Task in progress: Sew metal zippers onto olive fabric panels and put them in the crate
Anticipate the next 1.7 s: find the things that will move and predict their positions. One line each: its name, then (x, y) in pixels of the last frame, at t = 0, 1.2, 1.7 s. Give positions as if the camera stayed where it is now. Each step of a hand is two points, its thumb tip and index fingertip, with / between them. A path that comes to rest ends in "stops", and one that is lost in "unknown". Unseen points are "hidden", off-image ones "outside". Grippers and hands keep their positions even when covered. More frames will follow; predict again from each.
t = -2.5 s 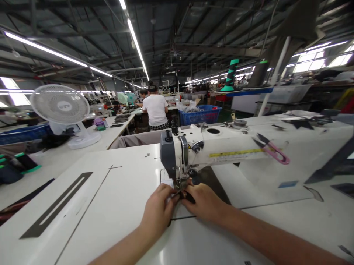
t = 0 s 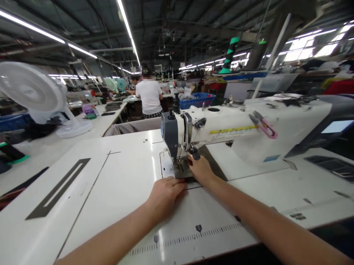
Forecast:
left hand: (184, 189)/(185, 191) (176, 173)/(178, 174) (176, 173)/(180, 173)

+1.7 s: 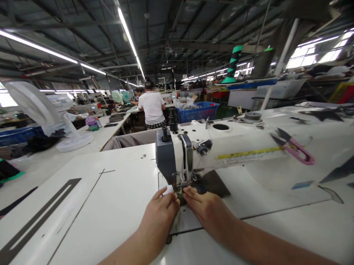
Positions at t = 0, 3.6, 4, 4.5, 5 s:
olive fabric panel with metal zipper: (207, 185) (218, 224) (224, 221) (228, 224) (226, 218)
left hand: (177, 205)/(183, 205) (186, 222)/(193, 217) (173, 201)/(179, 200) (177, 206)/(182, 204) (179, 204)/(181, 205)
right hand: (190, 199)/(182, 200) (209, 178)/(208, 181) (188, 216)/(185, 202) (187, 214)/(183, 195) (189, 212)/(183, 195)

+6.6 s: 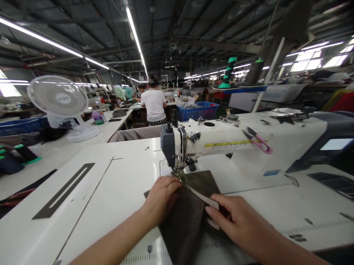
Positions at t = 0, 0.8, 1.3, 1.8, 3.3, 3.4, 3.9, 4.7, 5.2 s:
olive fabric panel with metal zipper: (189, 212) (187, 206) (189, 207) (201, 179) (200, 201) (200, 203) (200, 208) (202, 198) (204, 199)
left hand: (180, 194)/(186, 189) (184, 196)/(188, 189) (182, 181)/(187, 182) (178, 173)/(178, 177) (170, 196)/(178, 182) (170, 195)/(181, 185) (174, 193)/(184, 188) (175, 195)/(183, 191) (175, 200)/(183, 196)
right hand: (206, 205)/(217, 221) (201, 201)/(210, 218) (196, 204)/(196, 212) unknown

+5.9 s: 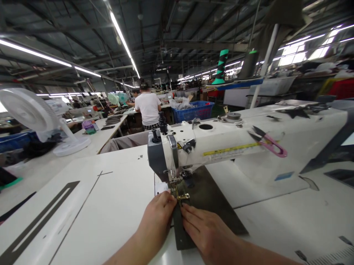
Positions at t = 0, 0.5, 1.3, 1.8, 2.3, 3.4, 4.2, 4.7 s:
olive fabric panel with metal zipper: (204, 202) (199, 200) (199, 199) (199, 198) (200, 199) (195, 181) stops
left hand: (172, 207)/(179, 203) (170, 216)/(178, 204) (170, 224)/(181, 200) (168, 225)/(181, 205) (169, 227)/(182, 210) (174, 206)/(171, 205) (169, 198)/(173, 200) (171, 202)/(176, 201)
right hand: (188, 230)/(175, 217) (186, 202)/(183, 196) (179, 182)/(183, 184) (182, 179)/(182, 180) (187, 254)/(177, 219) (180, 198)/(184, 207) (183, 199)/(174, 194) (185, 198)/(175, 194)

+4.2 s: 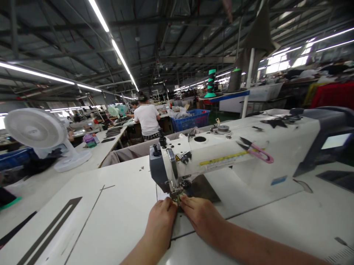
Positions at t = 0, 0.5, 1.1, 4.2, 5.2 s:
olive fabric panel with metal zipper: (196, 191) (197, 192) (197, 190) (218, 222) (213, 219)
left hand: (173, 210)/(176, 211) (175, 214)/(179, 212) (175, 209)/(178, 209) (182, 226)/(186, 220) (173, 207)/(179, 208)
right hand: (186, 210)/(178, 205) (188, 209)/(178, 205) (185, 204)/(179, 206) (204, 183)/(207, 186) (186, 204)/(180, 204)

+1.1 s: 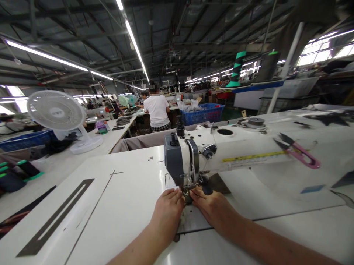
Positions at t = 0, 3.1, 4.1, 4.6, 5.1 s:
olive fabric panel with metal zipper: (209, 185) (233, 223) (226, 218) (226, 213) (227, 213)
left hand: (185, 202)/(187, 202) (193, 221)/(198, 215) (182, 200)/(189, 202) stops
right hand: (195, 198)/(188, 199) (218, 180)/(221, 183) (197, 198)/(190, 197) (196, 196)/(189, 196) (196, 198)/(190, 200)

